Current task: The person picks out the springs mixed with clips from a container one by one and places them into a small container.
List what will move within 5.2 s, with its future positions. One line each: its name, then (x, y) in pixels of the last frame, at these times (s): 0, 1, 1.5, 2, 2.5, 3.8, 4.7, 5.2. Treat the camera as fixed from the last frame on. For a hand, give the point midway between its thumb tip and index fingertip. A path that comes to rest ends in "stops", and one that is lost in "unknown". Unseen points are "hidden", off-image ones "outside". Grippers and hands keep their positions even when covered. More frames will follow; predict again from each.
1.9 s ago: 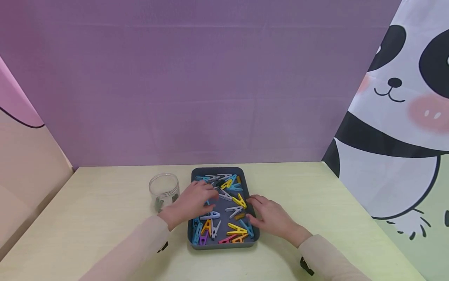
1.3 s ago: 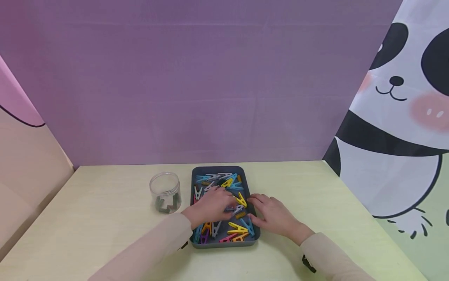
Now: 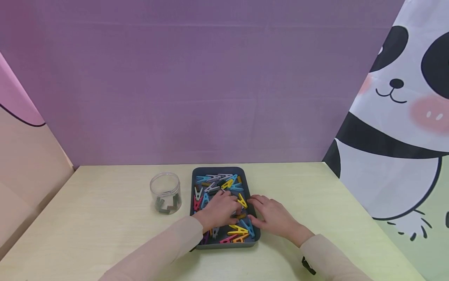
yellow spring: (241, 216) (239, 217) (237, 213) (224, 207) (207, 194) (170, 184) (171, 189) hidden
left hand: (247, 217) (244, 215) (242, 211) (229, 204) (212, 193) (178, 184) stops

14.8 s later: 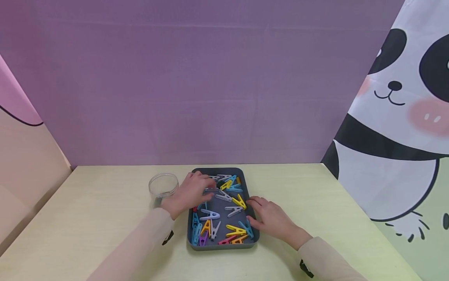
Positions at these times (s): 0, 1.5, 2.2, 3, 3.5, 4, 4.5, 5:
left hand: (224, 191) (244, 187) (244, 192) (243, 193) stops

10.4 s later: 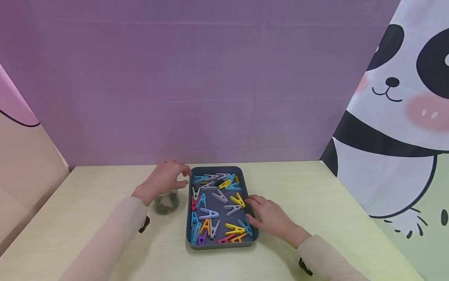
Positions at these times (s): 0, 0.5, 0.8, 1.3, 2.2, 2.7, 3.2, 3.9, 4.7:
left hand: (200, 179) (210, 182) (213, 182) stops

